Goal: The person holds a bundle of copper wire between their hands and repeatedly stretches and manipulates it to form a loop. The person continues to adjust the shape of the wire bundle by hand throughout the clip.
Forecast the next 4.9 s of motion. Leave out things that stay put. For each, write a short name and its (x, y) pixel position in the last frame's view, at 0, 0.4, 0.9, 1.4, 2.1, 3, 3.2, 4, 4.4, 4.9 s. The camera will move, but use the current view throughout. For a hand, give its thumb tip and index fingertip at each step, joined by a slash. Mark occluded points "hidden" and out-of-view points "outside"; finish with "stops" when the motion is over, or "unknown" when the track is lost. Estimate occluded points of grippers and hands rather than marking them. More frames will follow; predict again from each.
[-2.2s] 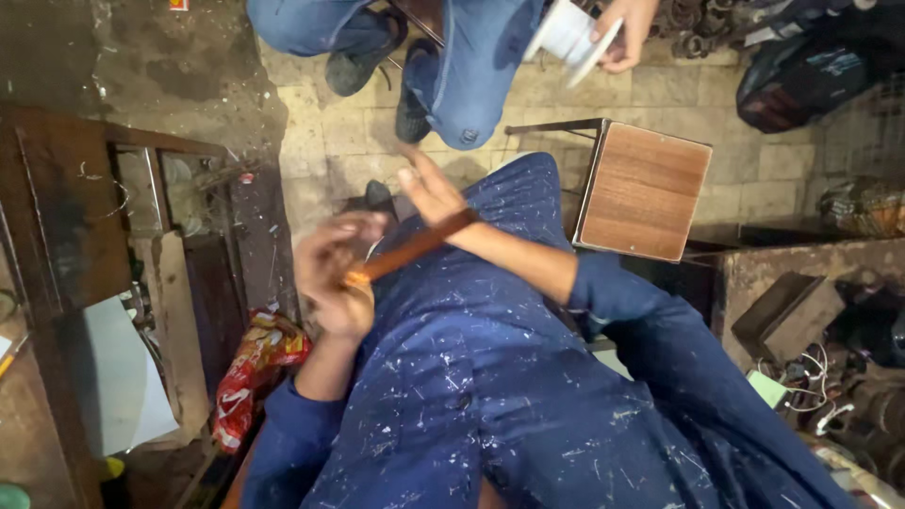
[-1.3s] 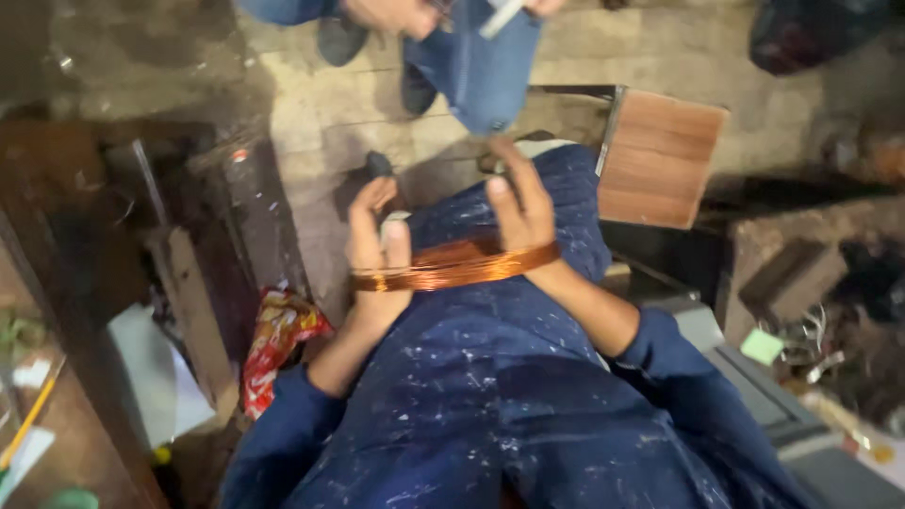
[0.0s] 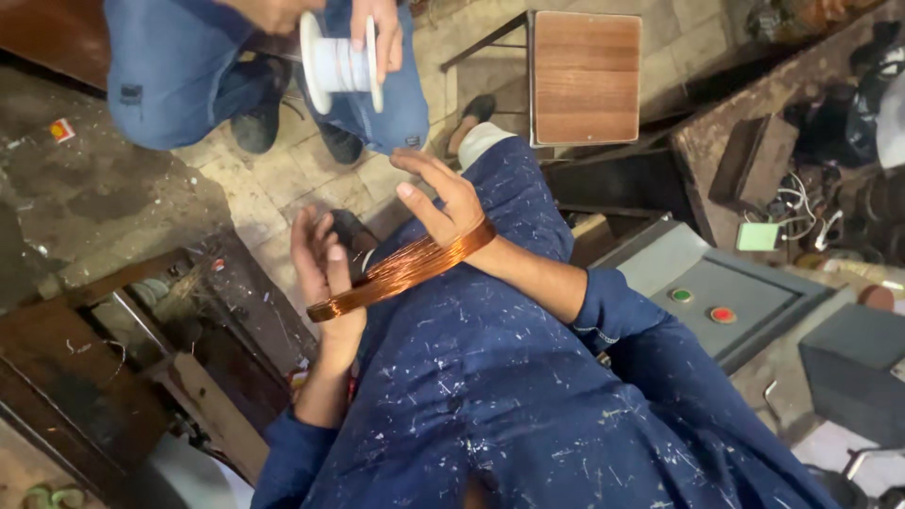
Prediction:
coil of copper wire: (403, 271) (412, 302) (362, 358) (367, 354) (356, 355) (348, 359) (348, 362) (349, 365) (350, 362) (340, 385)
left hand: (335, 248)/(300, 212) (337, 270)/(301, 244) (276, 333)/(219, 298) (289, 326)/(252, 293) (279, 333)/(240, 302) (256, 335)/(227, 291) (256, 339)/(228, 296) (263, 341)/(216, 306) (262, 341)/(217, 306) (270, 374)/(204, 335)
right hand: (405, 188)/(398, 160) (407, 235)/(396, 199) (370, 262)/(361, 209) (373, 260)/(368, 205) (370, 262)/(361, 210) (352, 272)/(344, 208) (349, 270)/(344, 208) (358, 270)/(348, 207) (362, 275)/(342, 210) (374, 278)/(363, 207)

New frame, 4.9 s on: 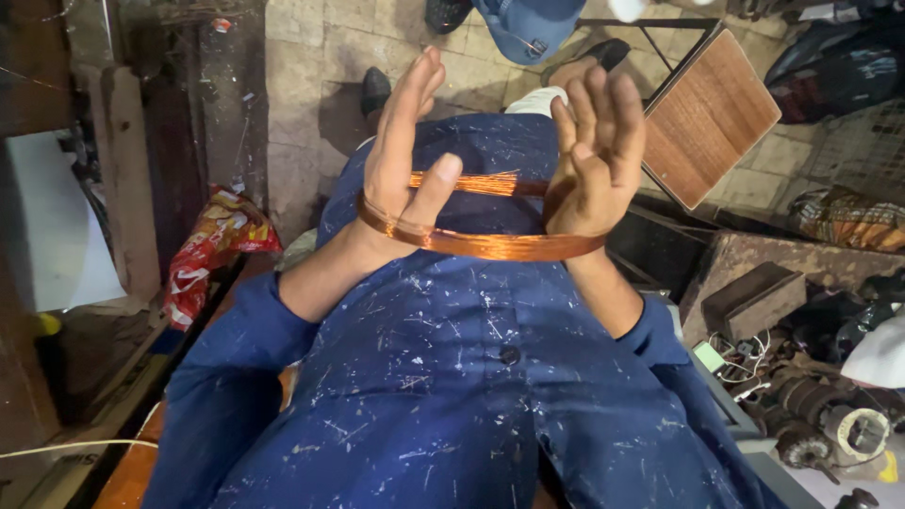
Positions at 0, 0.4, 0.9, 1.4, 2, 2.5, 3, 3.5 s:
coil of copper wire: (481, 218) (486, 221) (486, 225) (485, 221) (481, 219) (484, 218) (474, 204) (303, 190)
left hand: (455, 158)/(412, 69) (466, 173)/(426, 75) (460, 218)/(428, 90) (464, 223)/(434, 89) (462, 219)/(430, 85) (464, 216)/(432, 84) (475, 226)/(450, 104) (56, 154)/(158, 220)
right hand: (582, 147)/(625, 80) (621, 167)/(588, 168) (638, 231)/(571, 215) (662, 236)/(584, 183) (658, 221)/(581, 178) (653, 218)/(583, 175) (577, 121)/(533, 119) (373, 269)/(330, 236)

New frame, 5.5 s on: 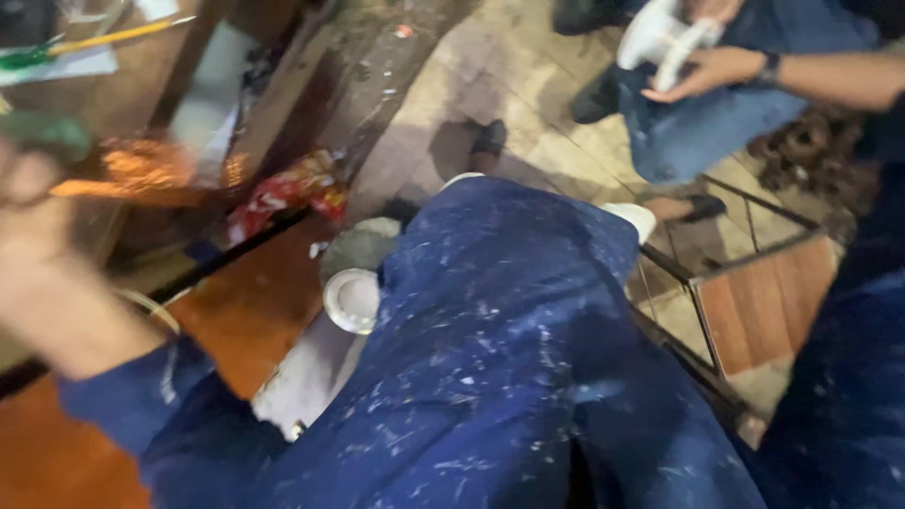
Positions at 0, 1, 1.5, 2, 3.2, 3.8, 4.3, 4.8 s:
coil of copper wire: (134, 173) (341, 78) (316, 34) outside hidden hidden (667, 80) (526, 271)
left hand: outside outside/(222, 93) outside/(211, 106) outside/(254, 42) unknown
right hand: (658, 51)/(664, 28) (588, 25)/(575, 14) unknown

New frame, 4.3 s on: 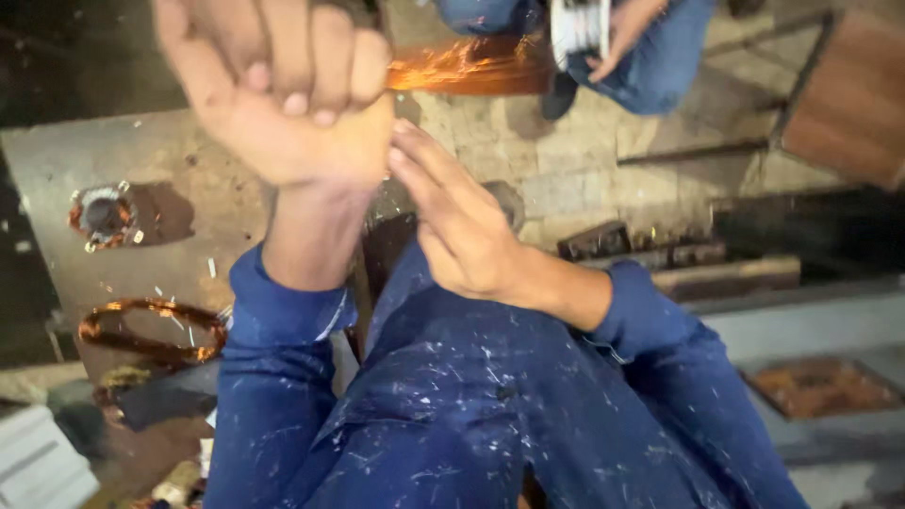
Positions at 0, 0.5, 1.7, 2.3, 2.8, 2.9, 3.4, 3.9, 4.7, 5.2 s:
coil of copper wire: (431, 68) (488, 201) (486, 302) (485, 299) (476, 302) (475, 301) (473, 301) (476, 301) (472, 291) (503, 276)
left hand: outside/(237, 71) (422, 130)/(448, 226) (482, 244)/(493, 187) (470, 239)/(478, 177) (461, 234)/(456, 165) (461, 233)/(454, 164) (462, 233)/(451, 170) (471, 231)/(468, 160) (471, 275)/(504, 225) (414, 358)/(523, 324)
right hand: (441, 210)/(406, 161) (549, 183)/(604, 134) (560, 286)/(592, 260) (554, 282)/(589, 255) (550, 276)/(584, 239) (550, 275)/(583, 238) (547, 271)/(580, 234) (556, 271)/(591, 232) (567, 269)/(625, 231) (607, 271)/(652, 243)

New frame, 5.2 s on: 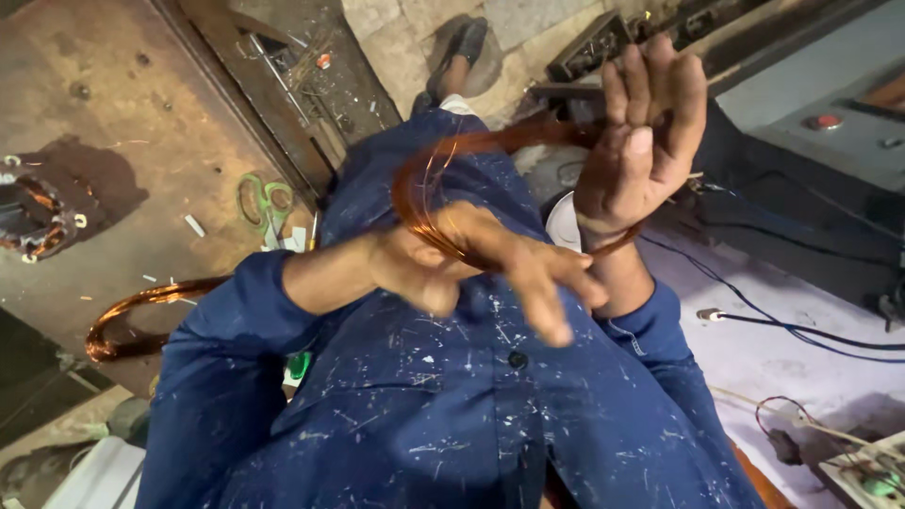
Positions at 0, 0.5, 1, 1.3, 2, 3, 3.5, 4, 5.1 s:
coil of copper wire: (516, 191) (508, 190) (453, 197) (466, 184) (464, 187) (416, 117) (381, 117) (359, 111) (362, 105)
left hand: (448, 348)/(564, 255) (521, 240)/(468, 134) (443, 151)/(334, 68) (445, 127)/(369, 52) (444, 164)/(385, 61) outside/(316, 83) outside/(288, 69) outside/(276, 65) outside/(289, 53)
right hand: (639, 130)/(694, 70) (631, 104)/(655, 29) (475, 136)/(487, 86) (490, 134)/(531, 80) (493, 152)/(505, 85) (572, 92)/(566, 74) (662, 38)/(646, 61) unknown

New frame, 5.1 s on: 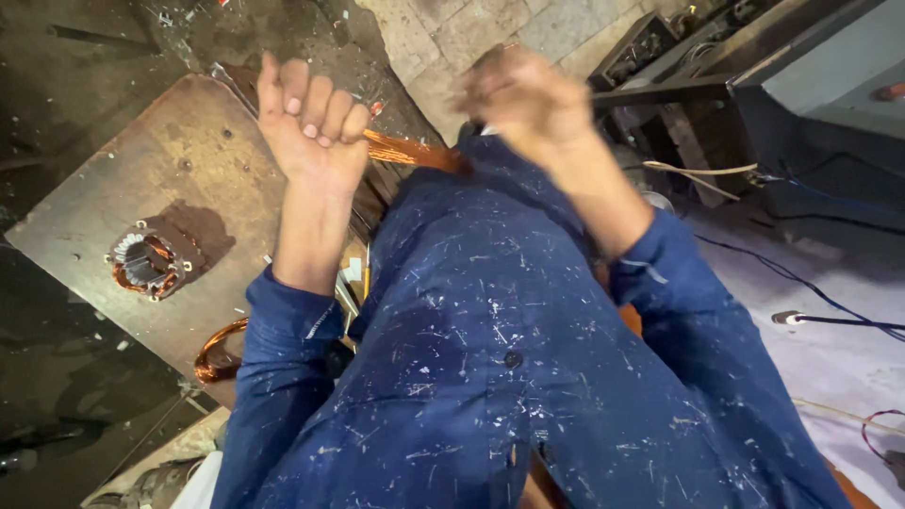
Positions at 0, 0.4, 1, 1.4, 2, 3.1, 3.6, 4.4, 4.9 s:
coil of copper wire: (365, 141) (388, 128) (394, 158) (396, 159) (407, 133) (368, 107) (345, 123) (360, 97) (407, 59)
left hand: (266, 53)/(296, 110) (285, 33)/(307, 89) (307, 66)/(325, 120) (310, 64)/(329, 118) (382, 48)/(412, 52) (400, 54)/(408, 85) (371, 67)/(377, 97) (291, 20)/(323, 43) outside
right hand: (518, 76)/(504, 80) (534, 77)/(532, 84) (499, 48)/outside (482, 9)/(473, 7) (462, 42)/(459, 33) (475, 47)/outside unknown

